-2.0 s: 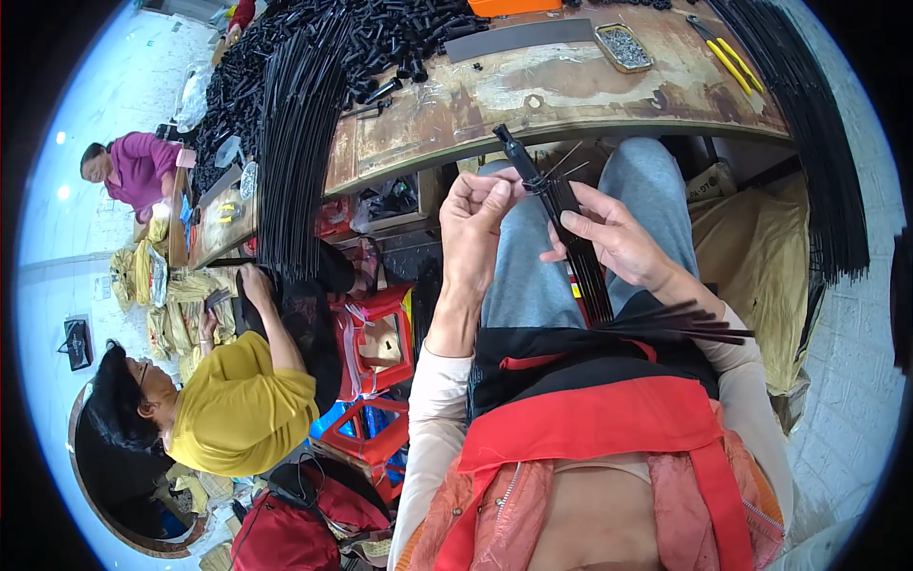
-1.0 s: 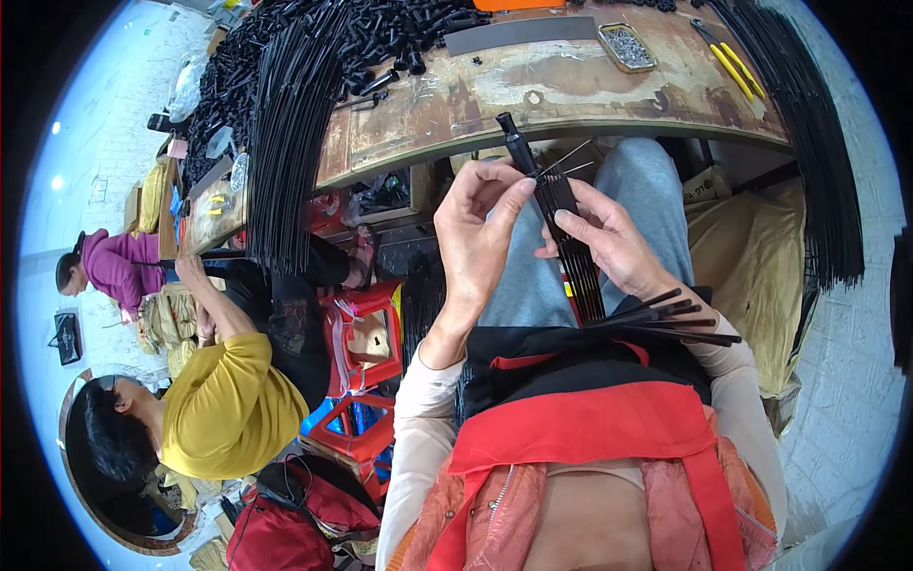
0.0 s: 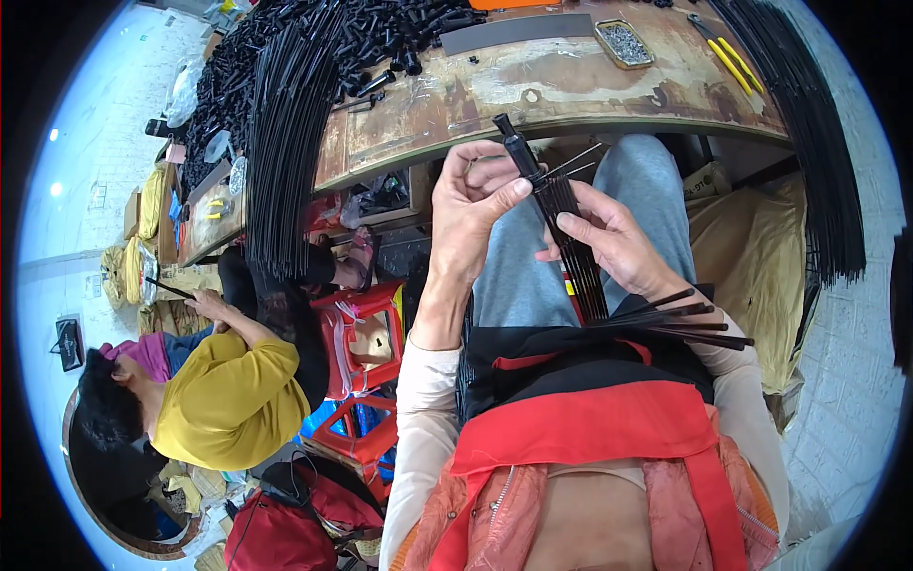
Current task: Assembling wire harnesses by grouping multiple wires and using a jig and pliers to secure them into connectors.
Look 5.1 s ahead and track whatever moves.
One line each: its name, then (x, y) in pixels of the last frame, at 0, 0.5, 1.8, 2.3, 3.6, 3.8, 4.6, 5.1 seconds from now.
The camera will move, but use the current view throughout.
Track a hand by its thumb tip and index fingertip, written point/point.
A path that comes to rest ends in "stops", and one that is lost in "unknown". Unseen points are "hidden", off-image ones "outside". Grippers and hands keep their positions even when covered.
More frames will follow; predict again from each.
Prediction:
black umbrella rib assembly: (561, 214) (551, 230) (504, 220) (510, 216) (484, 216) (482, 219) (482, 236) (498, 265)
left hand: (526, 184)/(501, 148) (523, 206)/(512, 176) (468, 184)/(477, 162) (483, 196)/(483, 178) (501, 184)/(485, 173) (494, 184)/(483, 174) (501, 215)/(506, 205) (503, 234)/(524, 229)
right hand: (563, 216)/(540, 194) (559, 226)/(537, 200) (514, 213)/(497, 208) (516, 209)/(504, 194) (500, 209)/(503, 190) (499, 208)/(503, 192) (510, 226)/(489, 228) (517, 293)/(503, 285)

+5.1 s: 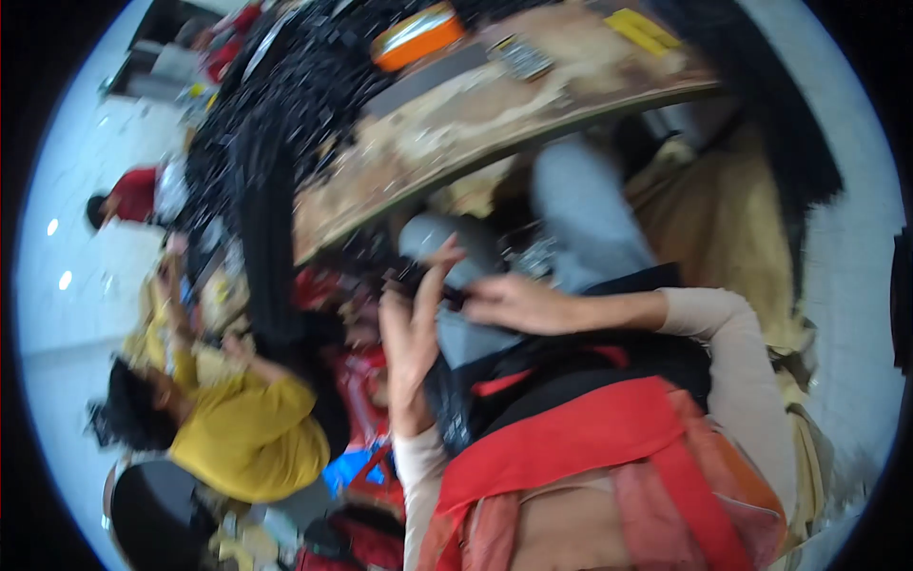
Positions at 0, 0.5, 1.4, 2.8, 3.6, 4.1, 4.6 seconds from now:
black umbrella rib assembly: (445, 294) (466, 246) (457, 259) (462, 250) (465, 252) (453, 255) (457, 260)
yellow-handled pliers: (636, 29) (625, 21) (502, 262) (517, 252) (497, 253) (498, 272) (509, 263)
left hand: (433, 268)/(453, 258) (488, 249)/(494, 227) (472, 251)/(491, 223) (477, 253)/(489, 210) (484, 250)/(497, 260) (477, 253)/(479, 246) (474, 261)/(489, 257)
right hand: (473, 315)/(463, 311) (625, 34)/(640, 23) (565, 261)/(511, 235) (545, 265)/(571, 282) (536, 242)/(577, 260) (533, 270)/(524, 267) (551, 262)/(548, 247)

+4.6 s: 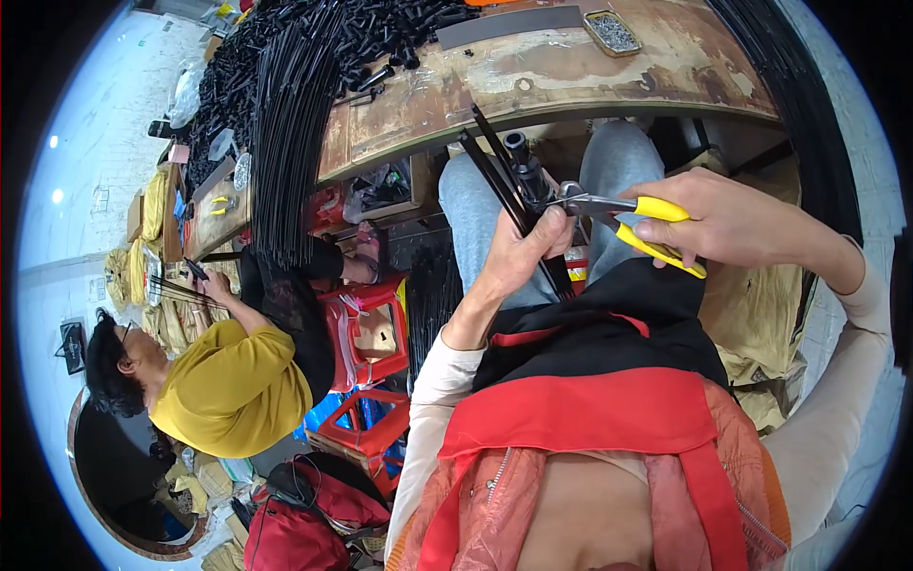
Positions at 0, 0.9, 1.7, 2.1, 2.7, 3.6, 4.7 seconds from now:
black umbrella rib assembly: (531, 207) (527, 210) (507, 198) (519, 204) (521, 202) (525, 196) (527, 210)
yellow-handled pliers: (631, 220) (635, 223) (603, 209) (611, 207) (611, 199) (629, 217) (619, 199)
left hand: (556, 212)/(562, 212) (553, 227)/(563, 218) (530, 195)/(532, 208) (550, 204)/(545, 219) (551, 202)/(544, 199) (558, 190)/(563, 155) (561, 209)/(572, 182)
right hand: (641, 232)/(625, 217) (643, 236)/(656, 240) (625, 228)/(583, 184) (639, 215)/(586, 172) (636, 207)/(592, 170) (646, 264)/(626, 217) (647, 239)/(625, 184)

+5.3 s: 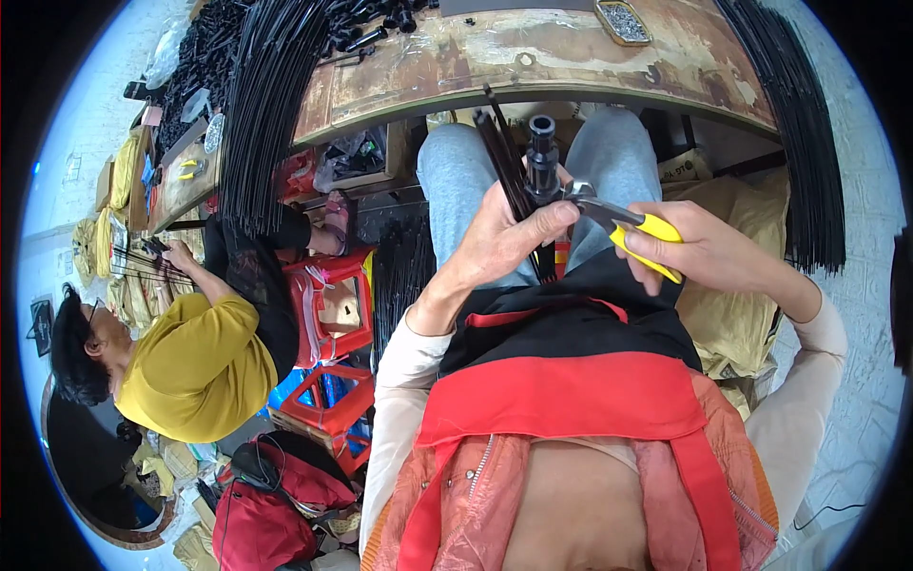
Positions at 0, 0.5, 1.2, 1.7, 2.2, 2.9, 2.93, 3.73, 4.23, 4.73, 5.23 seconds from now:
black umbrella rib assembly: (534, 193) (486, 153) (514, 182) (507, 211) (518, 174) (542, 187) (542, 187) (530, 177) (540, 175) (553, 173) (402, 142)
yellow-handled pliers: (625, 226) (630, 35) (614, 19) (657, 8) (641, 117) (647, 162) (647, 161) (609, 110) (644, 211) (657, 197) (700, 99)
left hand: (570, 213)/(568, 190) (506, 138)/(524, 128) (547, 186)/(555, 176) (536, 207)/(550, 197) (514, 167)/(554, 135) (541, 175)/(585, 159) (541, 174)/(586, 159) (524, 159)/(569, 116) (530, 160)/(579, 174) (549, 162)/(594, 169) (330, 85)/(371, 70)
right hand: (625, 244)/(636, 256) (645, 56)/(637, 38) (631, 32)/(627, 23) (633, 10)/(625, 14) (586, 163)/(587, 149) (592, 190)/(593, 173) (592, 189)/(592, 172) (591, 160)/(591, 155) (645, 217)/(641, 227) (660, 223)/(663, 212) (691, 108)/(705, 101)

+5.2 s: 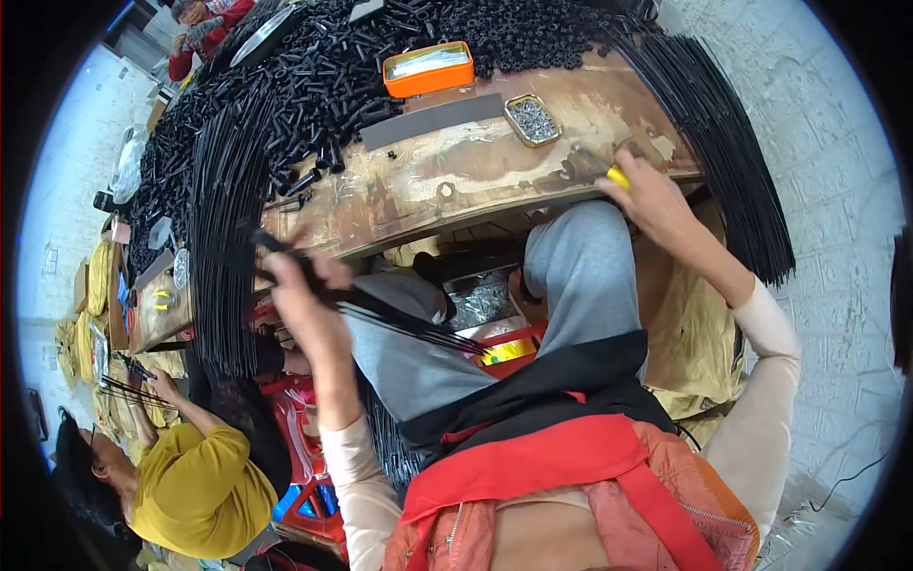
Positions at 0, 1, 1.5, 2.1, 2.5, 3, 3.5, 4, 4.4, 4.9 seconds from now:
black umbrella rib assembly: (342, 297) (523, 316) (488, 343) (499, 354) (501, 355) (491, 271) (494, 259) (519, 293) (532, 319) (538, 318)
round black plastic cap: hidden hidden hidden hidden hidden hidden (566, 56) (543, 208) (564, 244) (561, 248)
left hand: (270, 255)/(304, 228) (486, 301)/(510, 303) (491, 321)/(483, 304) (494, 331)/(480, 325) (495, 348)/(490, 336) (481, 237)/(464, 245) (489, 233)/(475, 238) (533, 260)/(537, 222) (547, 281)/(551, 250) (558, 280)/(553, 253)
right hand: (603, 184)/(618, 168) (553, 320)/(546, 282) (496, 328)/(499, 305) (513, 336)/(517, 316) (515, 341)/(515, 320) (576, 89)/(575, 86) (560, 62)/(563, 54) (561, 203)/(544, 191) (582, 237)/(572, 230) (571, 266)/(578, 245)

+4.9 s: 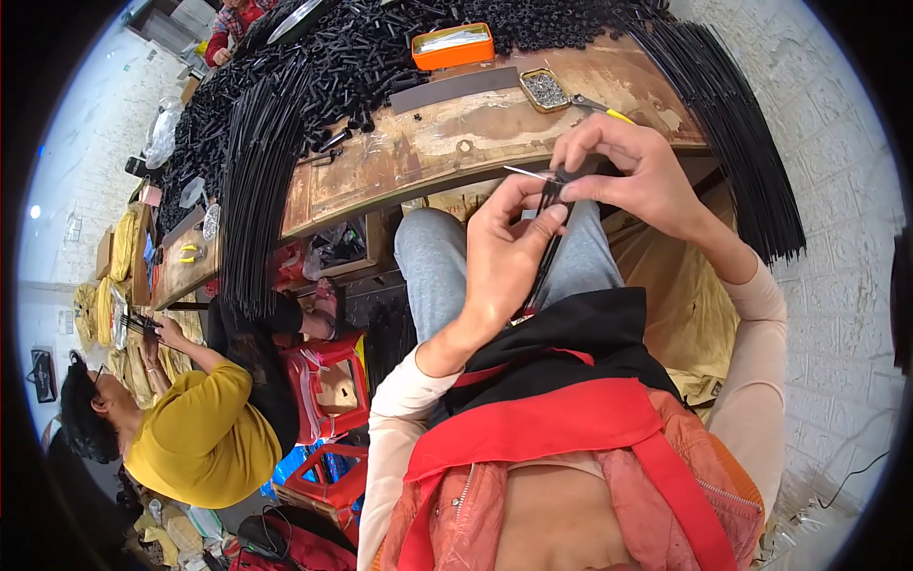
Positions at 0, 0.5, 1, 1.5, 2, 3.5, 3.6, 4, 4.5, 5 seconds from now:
black umbrella rib assembly: (542, 246) (565, 254) (530, 253) (488, 239) (484, 247) (481, 257) (479, 260) (485, 296) (470, 268) (482, 258)
yellow-handled pliers: (606, 113) (606, 113) (606, 113) (606, 113) (606, 113) (524, 183) (524, 191) (563, 284) (539, 259) (543, 249)
round black plastic cap: (562, 178) (591, 198) (524, 182) (464, 163) (445, 160) (460, 222) (457, 225) (476, 281) (456, 244) (464, 226)
left hand: (562, 214)/(558, 190) (567, 219)/(572, 208) (534, 200)/(520, 195) (485, 190)/(452, 150) (464, 168)/(451, 147) (492, 222)/(492, 180) (492, 226)/(492, 184) (518, 302)/(524, 253) (487, 255)/(497, 220) (487, 238)/(504, 211)
right hand: (572, 196)/(577, 175) (603, 222)/(608, 190) (531, 202)/(533, 171) (493, 237)/(496, 232) (474, 230)/(480, 223) (570, 200)/(511, 158) (570, 203)/(512, 162) (583, 329)/(554, 279) (577, 309)/(557, 274) (575, 306)/(555, 282)

